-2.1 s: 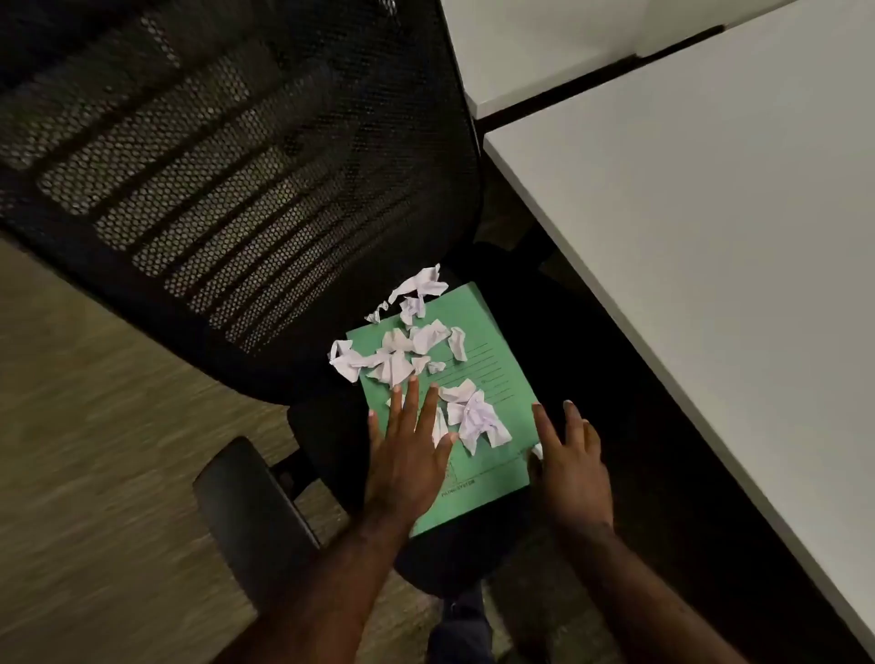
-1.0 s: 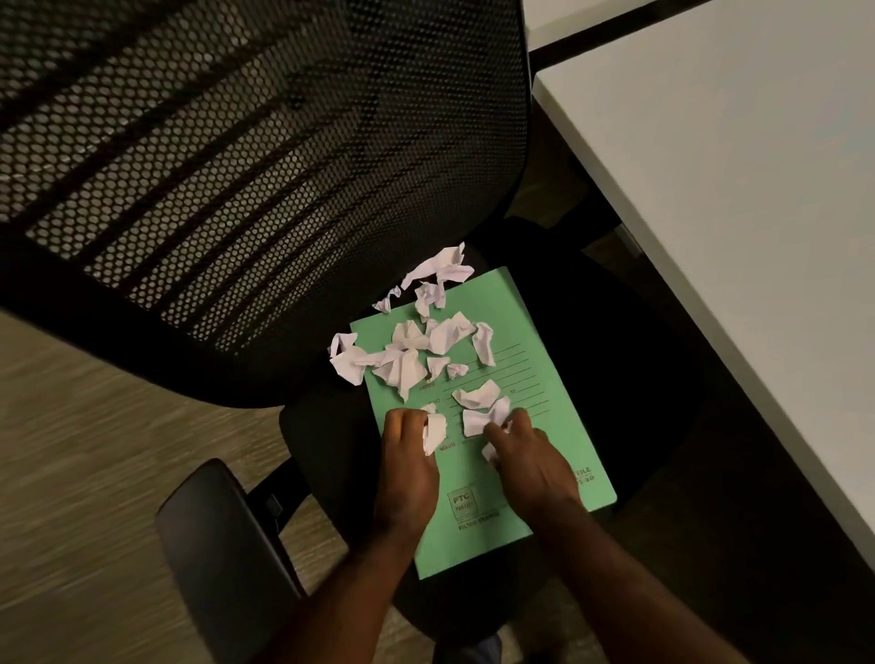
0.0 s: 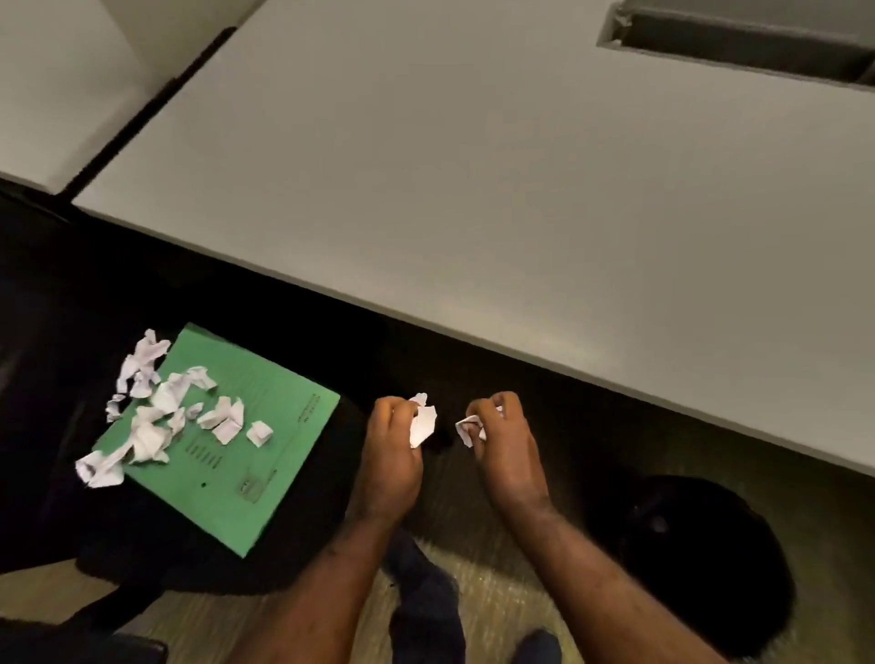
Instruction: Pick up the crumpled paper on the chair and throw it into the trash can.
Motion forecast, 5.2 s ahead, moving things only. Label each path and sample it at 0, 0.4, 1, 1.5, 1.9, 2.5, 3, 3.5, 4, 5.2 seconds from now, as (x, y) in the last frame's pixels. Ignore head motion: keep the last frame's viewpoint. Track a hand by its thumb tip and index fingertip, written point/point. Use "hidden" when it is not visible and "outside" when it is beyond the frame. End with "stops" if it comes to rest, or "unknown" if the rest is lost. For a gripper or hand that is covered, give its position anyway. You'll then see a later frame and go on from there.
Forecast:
crumpled white paper: (421, 420) (657, 518) (773, 633) hidden hidden hidden hidden hidden hidden hidden
crumpled white paper: (470, 430) (706, 545) (819, 607) hidden hidden hidden hidden hidden hidden hidden
crumpled white paper: (149, 435) (149, 435) (149, 435) (149, 435) (149, 435) (149, 435) (149, 435) (146, 432) (134, 433) (210, 404)
crumpled white paper: (221, 418) (221, 418) (221, 418) (221, 418) (221, 418) (221, 418) (221, 418) (234, 419) (173, 387) (300, 387)
left hand: (405, 440)/(417, 412) (639, 527)/(656, 510) (757, 612)/(804, 573) (685, 525)/(690, 479) (446, 469)/(406, 415) (165, 455)/(105, 423) (173, 439)/(138, 401) (165, 440)/(157, 433) (142, 429)/(137, 433) (211, 396)/(210, 389)
right hand: (468, 424)/(466, 414) (702, 541)/(705, 532) (806, 634)/(837, 598) (706, 552)/(716, 507) (466, 496)/(479, 433) (230, 453)/(216, 394) (253, 417)/(183, 404) (226, 419)/(223, 421) (178, 408)/(159, 379) (277, 412)/(288, 405)

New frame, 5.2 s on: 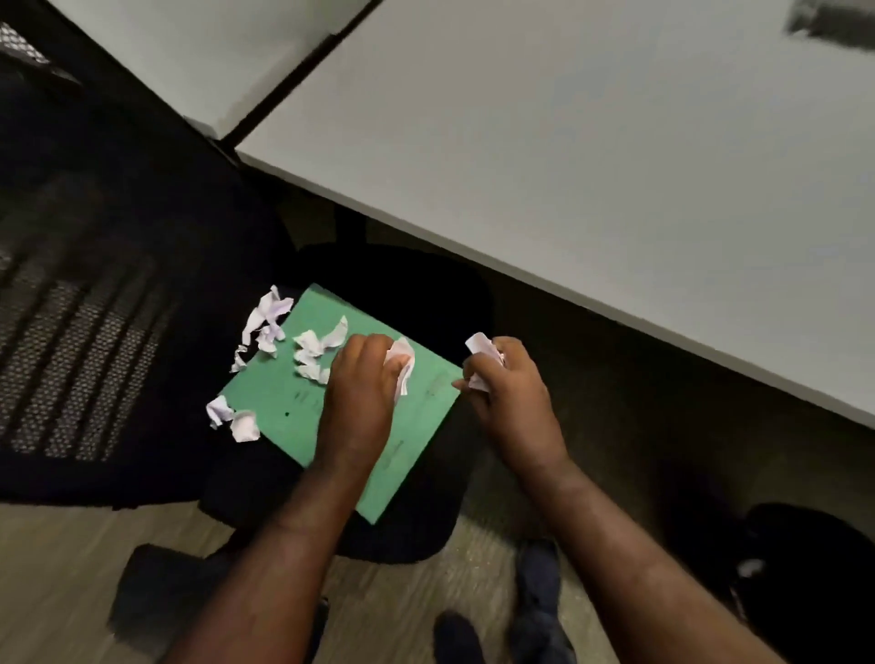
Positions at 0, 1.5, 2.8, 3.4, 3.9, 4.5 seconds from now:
crumpled white paper: (401, 364) outside hidden hidden hidden hidden
crumpled white paper: (481, 359) outside hidden hidden hidden hidden
crumpled white paper: (319, 348) (319, 348) (319, 348) (319, 348) (319, 348) (332, 378)
left hand: (396, 356)/(391, 349) outside (459, 431)/(424, 372) (262, 425)/(252, 385) (247, 418)/(247, 400) (277, 338)/(248, 343)
right hand: (461, 381)/(473, 375) outside (506, 472)/(534, 402) (371, 419)/(367, 368) (337, 391)/(320, 349) (336, 375)/(317, 378)

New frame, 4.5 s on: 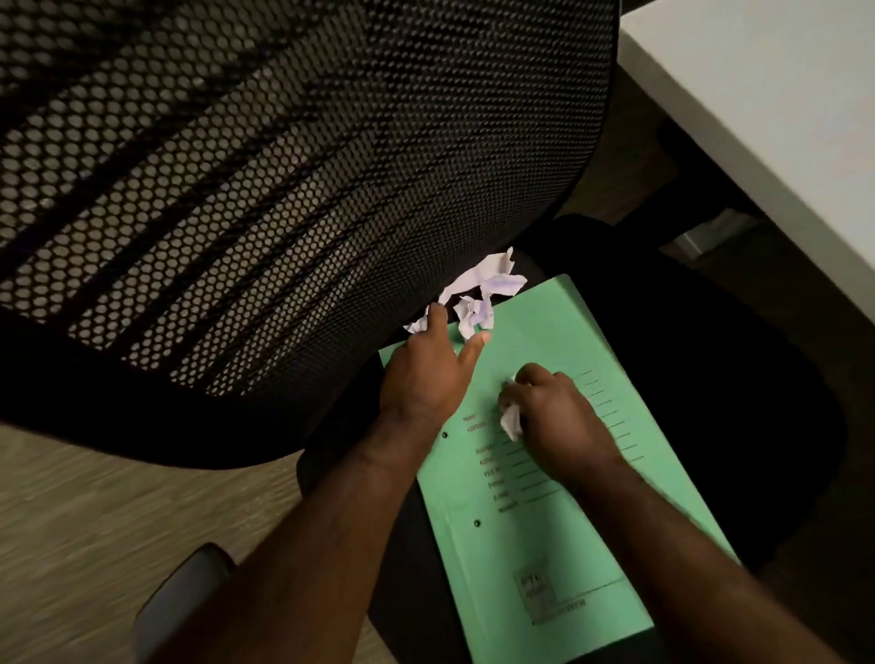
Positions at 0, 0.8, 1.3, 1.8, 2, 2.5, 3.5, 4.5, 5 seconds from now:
crumpled white paper: hidden (507, 409) (684, 593) outside outside outside hidden hidden hidden
crumpled white paper: (513, 418) (608, 478) outside outside outside outside hidden hidden hidden
left hand: (481, 332)/(440, 312) (508, 437)/(500, 445) outside outside outside outside outside (550, 456)/(558, 447) (456, 348)/(411, 330)
right hand: (525, 424)/(498, 411) (624, 497)/(600, 455) outside outside outside outside outside (598, 451)/(600, 386) (522, 398)/(506, 384)

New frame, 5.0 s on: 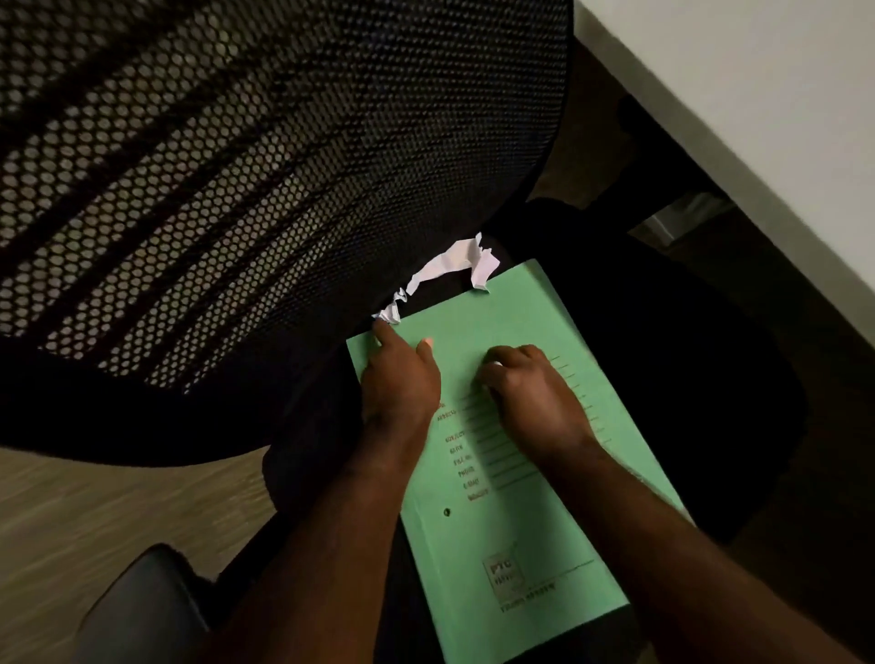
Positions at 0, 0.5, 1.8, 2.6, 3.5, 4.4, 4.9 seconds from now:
crumpled white paper: (391, 308) (414, 299) (437, 272) outside outside hidden hidden
crumpled white paper: (459, 260) (459, 260) (489, 258) outside outside hidden hidden
left hand: (423, 336)/(377, 319) (405, 306)/(394, 301) (436, 289)/(438, 275) outside outside outside outside/(615, 583)
right hand: (490, 384)/(475, 371) (519, 339)/(511, 345) (498, 273)/(500, 262) outside outside outside outside

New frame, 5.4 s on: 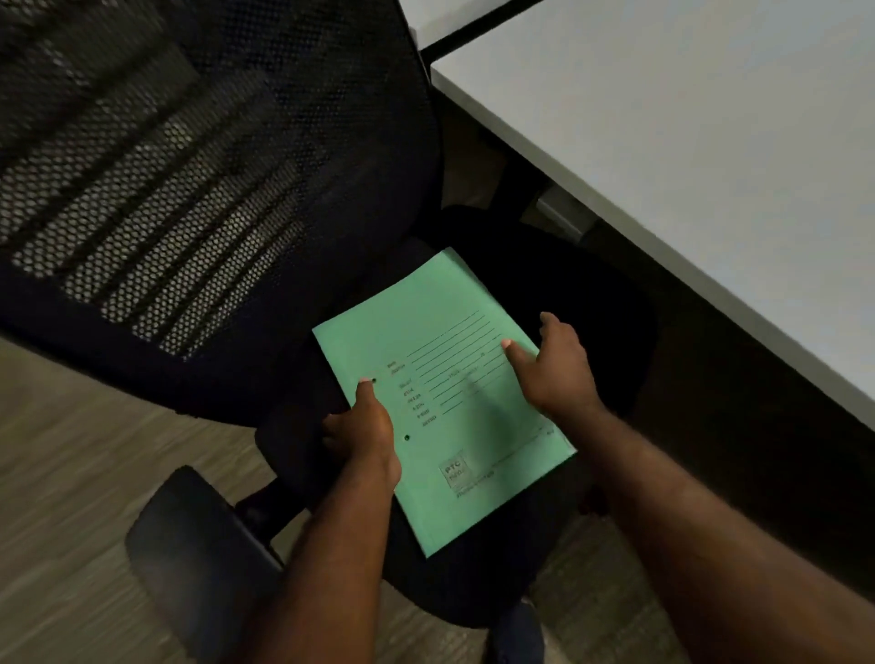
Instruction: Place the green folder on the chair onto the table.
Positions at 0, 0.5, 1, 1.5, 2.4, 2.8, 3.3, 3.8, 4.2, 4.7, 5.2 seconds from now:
green folder: (444, 397) (452, 394) (493, 298) hidden hidden hidden outside outside outside outside outside
left hand: (369, 382)/(354, 409) (395, 399)/(399, 403) (392, 337)/(359, 325) unknown
right hand: (503, 339)/(544, 313) (481, 325)/(510, 329) (655, 246)/(672, 292) unknown

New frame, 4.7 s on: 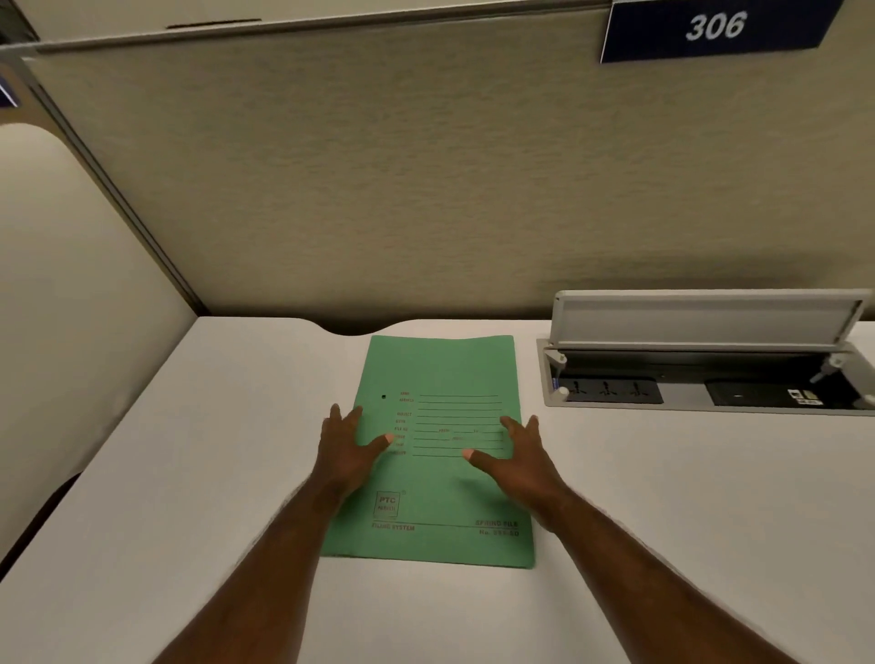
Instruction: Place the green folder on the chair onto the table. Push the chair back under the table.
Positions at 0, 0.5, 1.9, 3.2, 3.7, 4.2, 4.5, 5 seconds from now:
left hand: (389, 434)/(358, 405) outside/(191, 521) unknown
right hand: (465, 449)/(496, 414) outside/(520, 513) unknown

